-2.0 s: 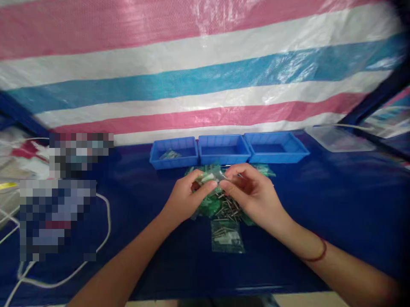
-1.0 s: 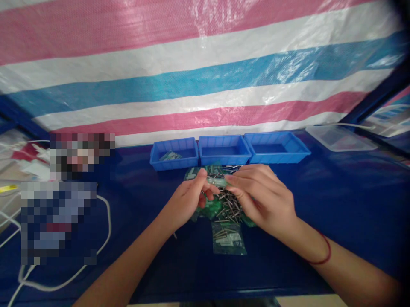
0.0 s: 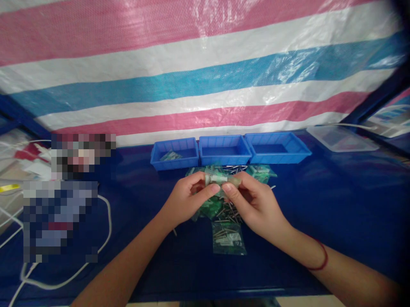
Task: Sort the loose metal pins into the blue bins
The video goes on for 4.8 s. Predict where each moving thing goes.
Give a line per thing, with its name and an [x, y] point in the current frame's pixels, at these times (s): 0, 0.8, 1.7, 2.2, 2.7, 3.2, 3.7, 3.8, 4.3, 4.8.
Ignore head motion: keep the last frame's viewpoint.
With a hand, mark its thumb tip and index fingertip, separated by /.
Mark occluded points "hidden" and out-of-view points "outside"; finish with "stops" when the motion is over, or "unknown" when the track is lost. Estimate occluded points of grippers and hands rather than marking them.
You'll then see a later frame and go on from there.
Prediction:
small green-tinted plastic bag of parts: [220, 178] [175, 156] [175, 156] [175, 156] [175, 156] [175, 156] [175, 156] [175, 156] [175, 156] hidden
small green-tinted plastic bag of parts: [210, 207] [208, 207] [212, 186] [213, 178] [214, 181] [219, 179] [218, 173] [217, 170] [168, 140] [178, 154]
small green-tinted plastic bag of parts: [181, 222] [181, 222] [181, 222] [181, 222] [181, 222] [181, 222] [181, 222] [181, 222] [181, 222] [171, 215]
left hand: [221, 189]/[220, 188] [168, 155]/[166, 155] [222, 193]/[219, 181] [215, 183]/[213, 185] [215, 177]/[213, 187] [214, 186]/[219, 182] [215, 185]/[215, 169] [211, 181]/[213, 174] [166, 152]/[162, 143] [174, 156]/[175, 152]
right hand: [225, 190]/[231, 200] [202, 223]/[201, 212] [229, 186]/[222, 184] [219, 190]/[218, 187] [236, 189]/[221, 191] [232, 176]/[219, 173] [227, 183]/[223, 174] [227, 184]/[221, 176] [226, 188]/[220, 178] [173, 260]/[160, 227]

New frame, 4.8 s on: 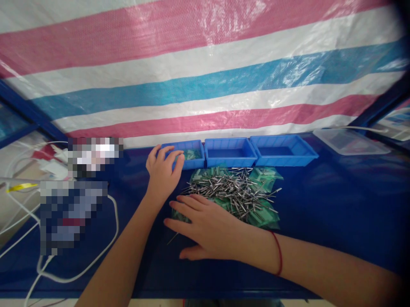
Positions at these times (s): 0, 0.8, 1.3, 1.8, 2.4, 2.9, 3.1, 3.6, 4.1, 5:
small green-tinted plastic bag of parts: [179, 214] hidden hidden hidden [225, 190] [251, 165] [246, 167] [235, 172] [224, 175] [218, 174]
thin metal pin: [172, 238] [172, 238] [172, 238] [172, 238] [178, 198] hidden hidden hidden hidden hidden
left hand: [181, 157]/[182, 154] [189, 164]/[191, 161] [190, 162]/[194, 162] [195, 164]/[199, 164] [178, 204]/[177, 196] [210, 187]/[213, 184] [219, 178]/[221, 177] [216, 172]/[229, 172] [217, 178]/[219, 176] [217, 169]/[213, 160]
right hand: [181, 258]/[168, 225] [198, 220]/[189, 209] [203, 208]/[202, 208] [207, 217]/[206, 219] [223, 193]/[215, 190] [245, 165]/[241, 162] [241, 164]/[239, 162] [241, 168]/[242, 166] [239, 160]/[234, 180] [232, 187]/[221, 188]

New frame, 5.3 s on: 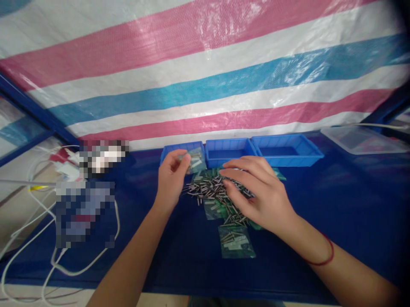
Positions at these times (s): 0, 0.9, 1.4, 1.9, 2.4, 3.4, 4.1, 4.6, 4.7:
small green-tinted plastic bag of parts: [236, 241] [236, 241] [247, 240] [216, 176] [229, 184] [211, 172] [193, 150] [186, 156] [186, 156]
thin metal pin: hidden hidden hidden [229, 244] [229, 244] [229, 244] [229, 244] [229, 244] [202, 246]
left hand: [189, 157]/[186, 154] [239, 235]/[230, 230] [238, 246]/[236, 244] [209, 174]/[210, 161] [228, 194]/[233, 191] [211, 174]/[209, 173] [191, 152]/[189, 147] [197, 249]/[196, 227] [196, 256]/[197, 238]
right hand: [229, 185]/[220, 177] [241, 171]/[234, 166] [234, 176]/[228, 173] [232, 174]/[231, 184] [227, 170]/[227, 191] [229, 173]/[221, 176] [246, 174]/[242, 158] [296, 237]/[285, 223] [299, 237]/[288, 231]

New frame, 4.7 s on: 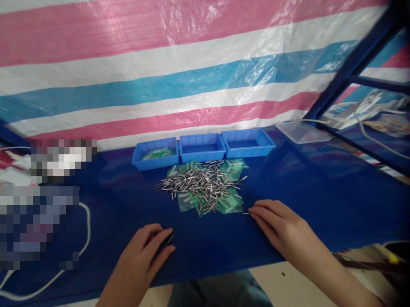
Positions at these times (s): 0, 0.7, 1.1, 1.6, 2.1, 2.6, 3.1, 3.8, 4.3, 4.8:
small green-tinted plastic bag of parts: [234, 169] [234, 169] [231, 171] [184, 169] [186, 174] [193, 178] [183, 161] [155, 154] [155, 154] hidden
left hand: [169, 251]/[171, 234] [195, 184]/[199, 174] [192, 187]/[197, 177] [187, 171]/[184, 174] [189, 167]/[193, 177] [193, 181]/[199, 176] [179, 166]/[180, 163] [152, 155]/[153, 153] [188, 183]/[190, 174] [189, 178]/[184, 157]
right hand: [256, 217]/[249, 214] [236, 164]/[235, 157] [238, 163]/[234, 160] [188, 176]/[189, 172] [202, 176]/[189, 173] [195, 164]/[195, 170] [197, 168]/[203, 154] [211, 172]/[212, 175] [198, 166]/[202, 179] [203, 168]/[194, 168]

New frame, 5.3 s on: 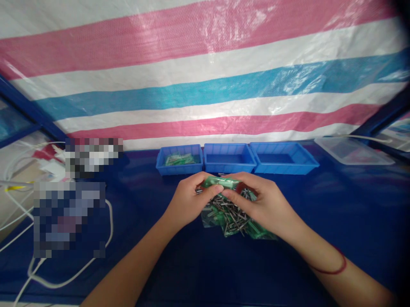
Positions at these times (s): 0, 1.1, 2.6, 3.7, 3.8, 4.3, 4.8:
small green-tinted plastic bag of parts: [221, 182] [223, 181] [186, 158] [186, 158] hidden hidden hidden
small green-tinted plastic bag of parts: [199, 180] [199, 180] [199, 180] [214, 177] [223, 182] [227, 179] [222, 177]
left hand: [222, 188]/[219, 187] [217, 185]/[226, 180] [190, 164]/[187, 157] [205, 175]/[207, 176] [212, 181]/[216, 181] [229, 190]/[215, 172] [214, 180]/[215, 178]
right hand: [225, 193]/[222, 183] [241, 178]/[222, 177] [235, 181]/[232, 173] [234, 184]/[229, 178] [236, 177]/[231, 171] [234, 178]/[238, 164] [239, 171]/[228, 177]

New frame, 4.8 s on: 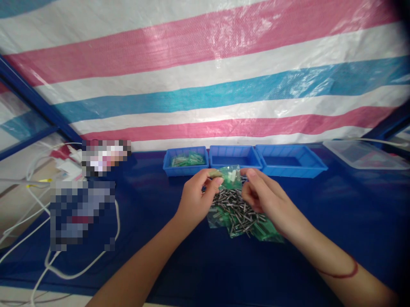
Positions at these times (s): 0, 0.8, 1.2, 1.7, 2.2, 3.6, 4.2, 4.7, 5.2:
small green-tinted plastic bag of parts: [228, 177] [235, 182] [221, 171] [193, 159] hidden hidden hidden hidden hidden
small green-tinted plastic bag of parts: [217, 217] [217, 217] [217, 217] [217, 217] [214, 212] [227, 185] [222, 181] [235, 191] [201, 162]
left hand: [221, 180]/[222, 179] [215, 172]/[223, 171] [216, 173]/[213, 167] [188, 162]/[187, 157] [207, 173]/[210, 170] [208, 167]/[229, 197] [225, 184]/[223, 181] [241, 209]/[241, 188] [201, 167]/[202, 161]
right hand: [246, 172]/[234, 178] [241, 187]/[240, 181] [241, 188]/[234, 180] [241, 186]/[238, 172] [215, 221]/[219, 220] [244, 192]/[233, 187] [245, 176]/[233, 185] [240, 180]/[242, 173] [246, 176]/[246, 168]

